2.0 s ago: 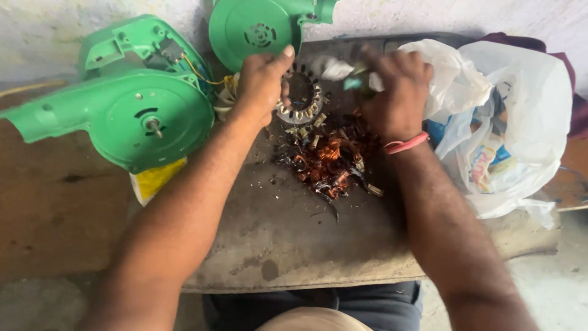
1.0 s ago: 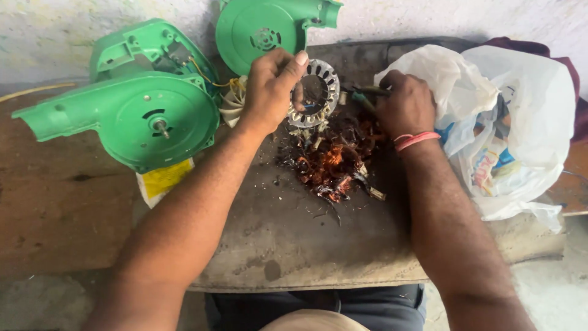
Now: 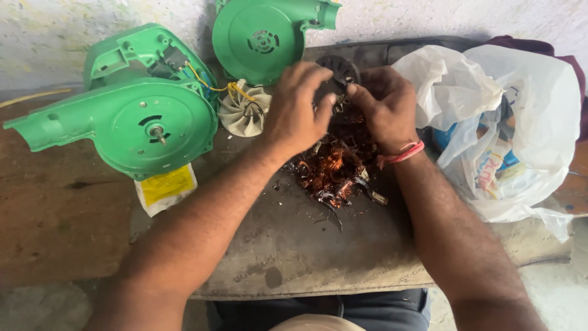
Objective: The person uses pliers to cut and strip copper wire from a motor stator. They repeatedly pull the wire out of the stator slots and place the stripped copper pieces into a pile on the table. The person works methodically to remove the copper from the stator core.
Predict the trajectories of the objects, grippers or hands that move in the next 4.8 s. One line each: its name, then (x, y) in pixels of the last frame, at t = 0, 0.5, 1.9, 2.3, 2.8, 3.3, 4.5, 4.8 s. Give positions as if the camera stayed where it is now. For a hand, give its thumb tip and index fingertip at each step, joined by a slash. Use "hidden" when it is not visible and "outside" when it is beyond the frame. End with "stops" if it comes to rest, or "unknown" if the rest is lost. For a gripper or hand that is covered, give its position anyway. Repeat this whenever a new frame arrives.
ring-shaped metal motor stator: (334, 87) (333, 95) (327, 95) (327, 95) (324, 97) (316, 86) (334, 93) (330, 89)
left hand: (332, 97)/(327, 71) (344, 117)/(334, 82) (337, 136)/(328, 87) (344, 125)/(335, 91) (344, 116)/(329, 94) (322, 91)/(317, 70) (341, 107)/(341, 72) (335, 98)/(334, 68)
right hand: (351, 87)/(360, 81) (347, 95)/(350, 83) (341, 105)/(348, 89) (341, 105)/(349, 90) (345, 103)/(342, 88) (338, 101)/(340, 84) (353, 92)/(358, 88) (349, 102)/(347, 83)

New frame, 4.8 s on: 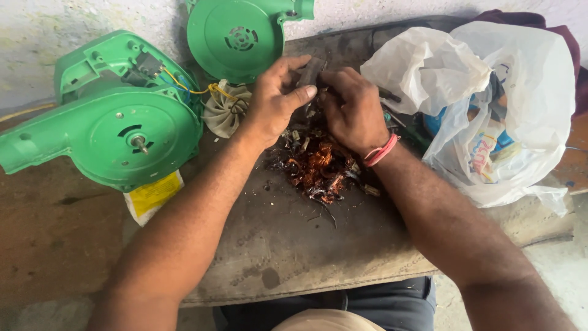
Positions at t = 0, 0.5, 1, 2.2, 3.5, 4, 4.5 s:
ring-shaped metal motor stator: (308, 83) (308, 85) (309, 89) (305, 95) (305, 85) stops
left hand: (314, 91)/(311, 60) (307, 95)/(314, 63) (303, 102)/(314, 71) (304, 77)/(299, 88) (308, 85)/(307, 72) (315, 88)/(313, 74) (304, 69)/(304, 68)
right hand: (328, 94)/(324, 75) (332, 82)/(334, 60) (324, 89)/(324, 64) (316, 103)/(319, 74) (320, 96)/(334, 84) (323, 94)/(329, 90) (333, 101)/(338, 105)

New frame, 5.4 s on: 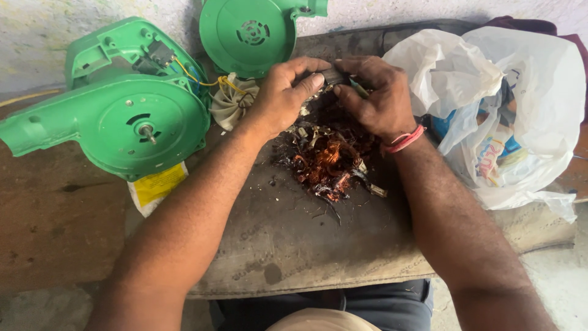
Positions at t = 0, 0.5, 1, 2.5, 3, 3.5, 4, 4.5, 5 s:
right hand: (338, 88)/(338, 65) (328, 91)/(344, 69) (337, 86)/(341, 64) (337, 89)/(348, 70) (339, 89)/(347, 68) (341, 90)/(348, 70) (342, 88)/(347, 72) (336, 85)/(344, 71) (330, 86)/(351, 78)

